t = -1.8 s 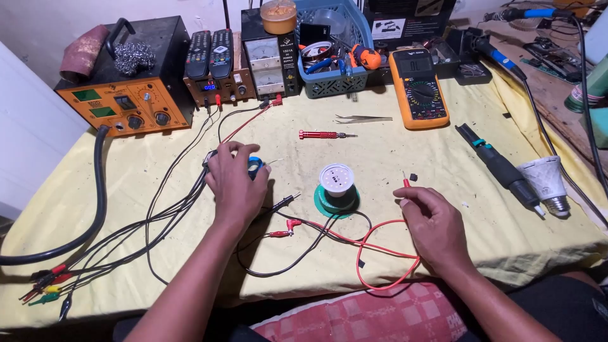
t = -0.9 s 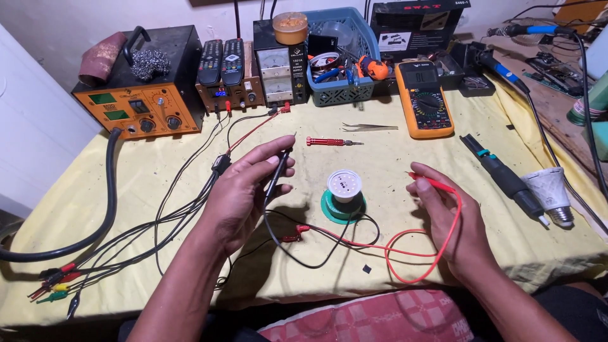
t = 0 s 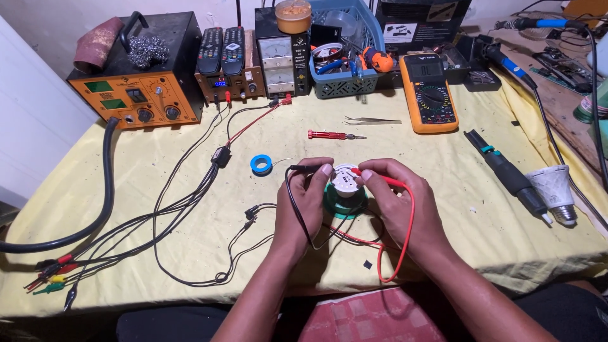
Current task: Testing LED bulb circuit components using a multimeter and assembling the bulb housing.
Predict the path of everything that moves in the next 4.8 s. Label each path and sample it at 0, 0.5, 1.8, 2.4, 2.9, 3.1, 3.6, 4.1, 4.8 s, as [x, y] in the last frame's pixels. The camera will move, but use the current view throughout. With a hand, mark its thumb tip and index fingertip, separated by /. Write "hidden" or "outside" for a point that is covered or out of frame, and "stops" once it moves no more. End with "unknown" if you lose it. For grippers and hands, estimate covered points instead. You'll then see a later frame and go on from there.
black test probe: [310, 169] [309, 171] [312, 171] [313, 171] [315, 172] [315, 173] [317, 177] [321, 178] [311, 169]
red test probe: [378, 178] [376, 178] [377, 164] [376, 161] [376, 161] [378, 161] [379, 161] [377, 161] [386, 170]
right hand: [365, 174]/[355, 164] [361, 173]/[352, 167] [366, 159]/[357, 163] [365, 158]/[355, 164] [367, 158]/[356, 161] [368, 158]/[357, 161] [370, 158]/[360, 161] [367, 158]/[358, 163] [376, 162]/[368, 153]

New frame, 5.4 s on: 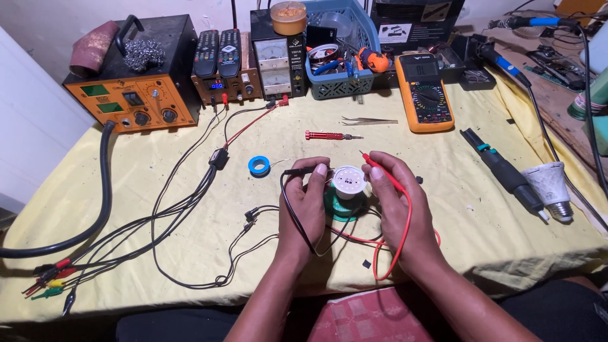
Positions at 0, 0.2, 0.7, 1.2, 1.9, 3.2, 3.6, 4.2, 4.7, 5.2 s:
black test probe: [305, 171] [307, 181] [313, 177] [318, 173] [318, 173] [313, 169] stops
red test probe: [382, 172] [377, 160] [390, 171] [390, 178] [387, 181] [385, 177] stops
left hand: [318, 168]/[328, 162] [322, 179]/[331, 172] [331, 177]/[338, 173] [338, 177]/[342, 174] [337, 180]/[344, 178] [330, 172]/[334, 175] stops
right hand: [372, 167]/[368, 153] [369, 156]/[362, 143] [376, 156]/[367, 167] [374, 166]/[365, 179] [370, 171]/[360, 183] [364, 168]/[355, 183] [370, 166]/[361, 179] stops

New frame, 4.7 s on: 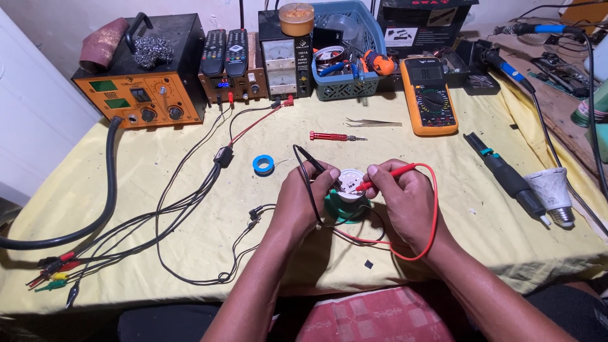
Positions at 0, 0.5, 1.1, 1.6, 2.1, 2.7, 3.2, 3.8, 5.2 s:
black test probe: [316, 165] [317, 166] [318, 166] [310, 161] [306, 181] [315, 175] [306, 181] [322, 190] [300, 193]
red test probe: [386, 178] [386, 177] [387, 177] [396, 168] [389, 179] [391, 188] [409, 181] [384, 194] [401, 192]
left hand: [336, 172]/[339, 174] [336, 171]/[339, 173] [336, 171]/[339, 172] [328, 159]/[331, 161] [317, 173]/[313, 152] [325, 165]/[322, 149] [320, 174]/[315, 158] [340, 182]/[346, 175] [312, 181]/[322, 173]
right hand: [369, 168]/[360, 180] [371, 168]/[362, 179] [371, 168]/[362, 180] [385, 154]/[374, 158] [347, 199]/[370, 158] [353, 204]/[370, 171] [399, 176]/[395, 157] [374, 194]/[362, 181] [386, 190]/[376, 180]

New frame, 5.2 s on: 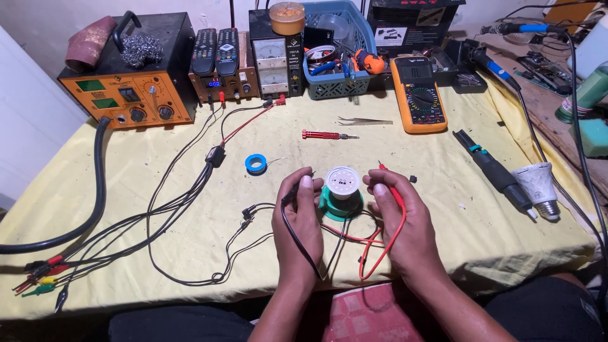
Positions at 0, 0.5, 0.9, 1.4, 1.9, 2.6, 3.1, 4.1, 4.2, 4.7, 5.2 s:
black test probe: [294, 191] [307, 184] [310, 185] [310, 186] [310, 187] [310, 187] [312, 192] [305, 163] [307, 162] [309, 157] [312, 151]
red test probe: [392, 188] [388, 192] [388, 195] [387, 198] [385, 198] [384, 199] [387, 190] [374, 187] stops
left hand: [305, 179]/[314, 171] [316, 175]/[321, 161] [319, 176]/[325, 162] [322, 177]/[327, 163] [321, 178]/[327, 164] [321, 177]/[326, 164] [323, 183]/[325, 166] [316, 154]/[322, 163] [317, 152]/[324, 163] [322, 151]/[324, 163] [327, 150]/[324, 163]
right hand: [378, 187]/[368, 177] [376, 194]/[363, 188] [376, 197]/[362, 190] [374, 200]/[360, 191] [374, 202]/[359, 192] [374, 203]/[359, 193] [378, 194]/[364, 178] [354, 182]/[350, 169] [354, 183]/[350, 173] [357, 189]/[349, 181] [356, 192]/[347, 182]

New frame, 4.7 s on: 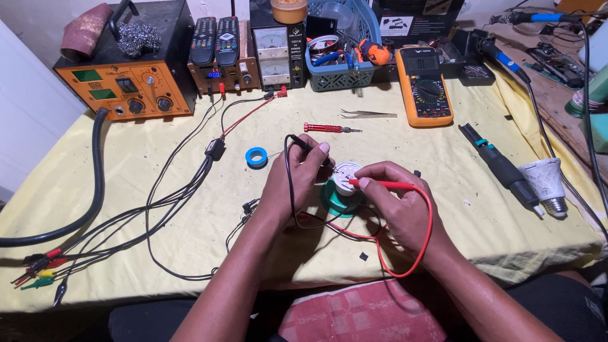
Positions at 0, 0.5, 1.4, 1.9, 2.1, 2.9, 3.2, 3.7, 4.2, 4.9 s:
black test probe: [312, 151] [314, 144] [318, 138] stops
right hand: [361, 184]/[353, 175] [359, 187]/[350, 177] [355, 188]/[343, 175] stops

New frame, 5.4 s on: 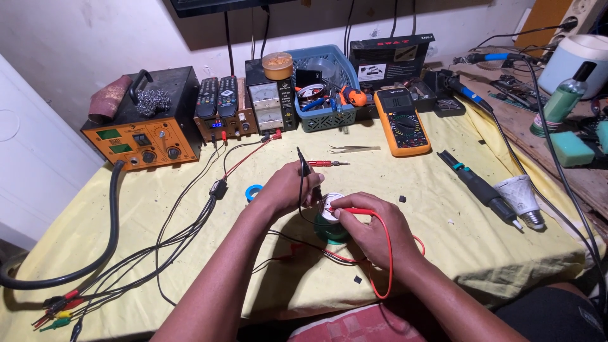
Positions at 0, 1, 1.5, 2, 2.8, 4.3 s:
black test probe: [307, 170] [306, 171] [305, 172] [305, 172] [303, 216] [327, 232]
red test probe: [353, 210] [352, 211] [352, 211] [354, 211] [375, 208] [334, 239]
left hand: [321, 181]/[318, 191] [321, 181]/[318, 191] [321, 181]/[318, 192] [321, 181]/[318, 192] [308, 208]/[306, 194] [325, 221]/[326, 208]
right hand: [340, 213]/[328, 206] [339, 214]/[327, 205] [338, 214]/[326, 206] [339, 214]/[328, 206] [369, 220]/[363, 188] [329, 211]/[341, 183]

